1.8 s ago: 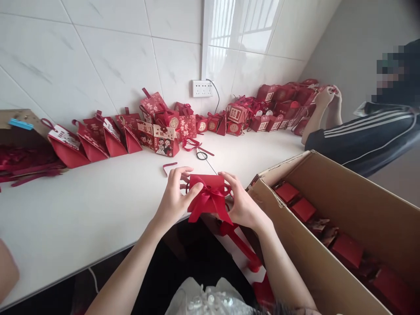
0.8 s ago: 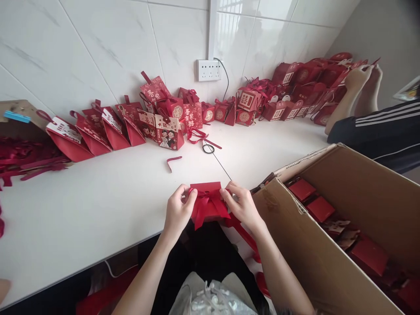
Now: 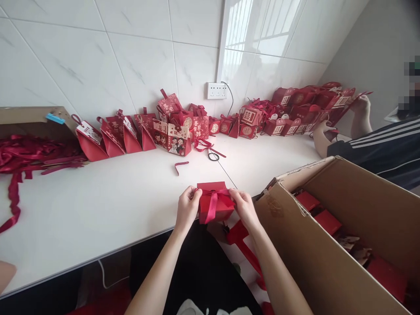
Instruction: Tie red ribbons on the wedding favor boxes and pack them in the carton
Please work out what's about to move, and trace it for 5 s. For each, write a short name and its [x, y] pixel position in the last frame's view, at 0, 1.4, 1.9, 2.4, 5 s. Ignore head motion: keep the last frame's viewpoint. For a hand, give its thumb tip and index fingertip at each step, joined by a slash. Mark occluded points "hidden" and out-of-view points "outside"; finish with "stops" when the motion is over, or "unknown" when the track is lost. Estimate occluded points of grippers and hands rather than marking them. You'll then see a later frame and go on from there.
red gift box with bow and red rope handles: [214, 201] [232, 203] [407, 263] outside hidden
left hand: [200, 188]/[194, 199] [220, 199]/[218, 203] [325, 220]/[323, 217] outside [222, 187]/[225, 184]
right hand: [232, 187]/[235, 199] [231, 223]/[258, 191] outside/[397, 254] outside [275, 157]/[273, 156]

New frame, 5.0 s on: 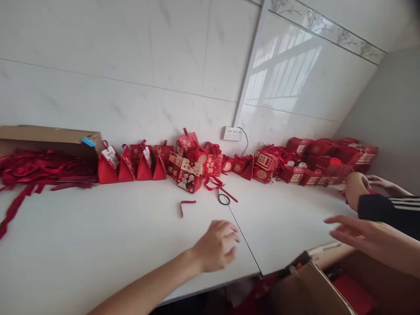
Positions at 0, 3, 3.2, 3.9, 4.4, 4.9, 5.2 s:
red bow box with double-happiness label: [266, 160] [266, 160] [259, 161] [253, 162] [214, 226] stops
red floral triangular favor box: [248, 169] [248, 169] [248, 169] [247, 170] [245, 170] [212, 167] [184, 164]
right hand: [304, 219]/[301, 217] [264, 159]/[271, 154] [252, 154]/[262, 152] [254, 161]/[254, 156] [238, 166]/[241, 166] unknown

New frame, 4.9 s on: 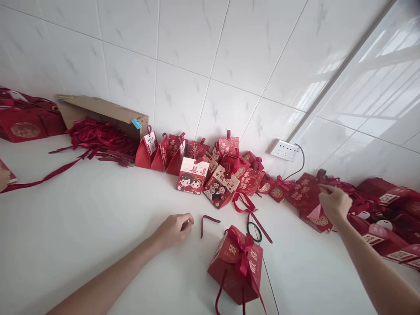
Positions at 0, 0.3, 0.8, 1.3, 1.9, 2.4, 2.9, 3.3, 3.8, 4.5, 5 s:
red bow box with double-happiness label: [236, 264] [236, 264] [236, 264] [236, 264] [236, 264] [236, 264] [236, 264] [236, 264] [236, 264] [236, 264] [220, 222]
red floral triangular favor box: [256, 188] [223, 176] [183, 184] stops
red gift box with dark bow and red cord handles: [265, 184] [265, 184] [266, 184] [266, 184] [286, 173] [244, 229] [177, 225] [176, 228] [176, 227] [181, 228] [181, 228]
red gift box with bow and gold rope handles: [278, 191] [278, 191] [278, 191] [278, 191] [278, 191] [278, 191] [278, 191] [277, 189] [279, 191] [307, 183] hidden
left hand: [188, 225]/[190, 229] [188, 229]/[193, 233] [183, 218]/[187, 205] [183, 218]/[187, 206] [185, 217]/[188, 206] [187, 216]/[191, 208] [156, 192]/[167, 193] [166, 190]/[171, 196] [170, 192]/[172, 196] [175, 245]/[181, 243] [236, 296]/[240, 269]

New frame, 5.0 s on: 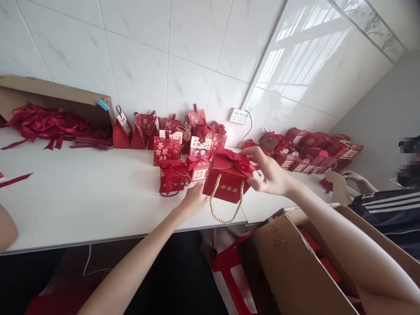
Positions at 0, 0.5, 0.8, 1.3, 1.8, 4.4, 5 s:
red gift box with bow and gold rope handles: [227, 177] [204, 202] [208, 204] [208, 204] [210, 208] [213, 210] [214, 207]
left hand: [213, 195]/[214, 186] [196, 201]/[194, 190] [190, 197]/[188, 191] [183, 193]/[183, 186] [200, 204]/[200, 191] [209, 204]/[215, 209] [205, 204]/[199, 205]
right hand: [242, 178]/[237, 158] [219, 200]/[213, 180] [224, 177]/[226, 175] [234, 196]/[231, 193] [213, 189]/[213, 192] [240, 201]/[232, 205] [223, 192]/[225, 199]

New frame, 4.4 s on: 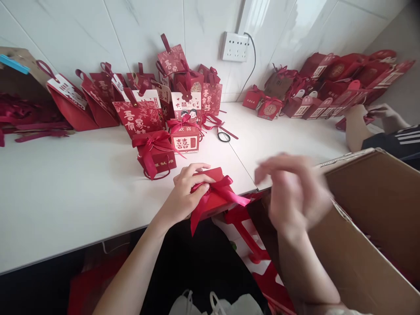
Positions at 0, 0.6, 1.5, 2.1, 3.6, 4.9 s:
red gift box with bow and gold rope handles: [211, 193] [211, 191] [215, 191] [215, 195] [219, 191] outside
left hand: [206, 183]/[215, 187] [199, 186]/[191, 189] [212, 194]/[215, 182] [216, 192]/[220, 192] [195, 178]/[194, 190] [324, 205]/[309, 210]
right hand: [249, 180]/[237, 182] [222, 166]/[227, 173] [230, 194]/[231, 189] [233, 192]/[246, 203] [225, 219]/[230, 164] outside

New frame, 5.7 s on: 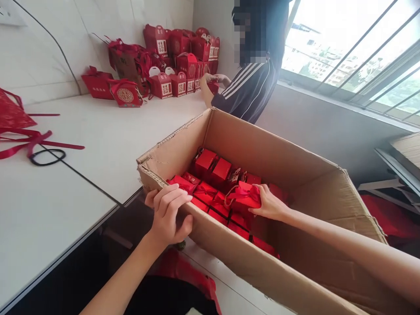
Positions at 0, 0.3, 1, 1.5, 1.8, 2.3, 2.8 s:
red gift box with bow and gold rope handles: [247, 199] [269, 204] hidden hidden hidden hidden hidden
right hand: [252, 207]/[252, 186] [279, 215]/[272, 196] unknown

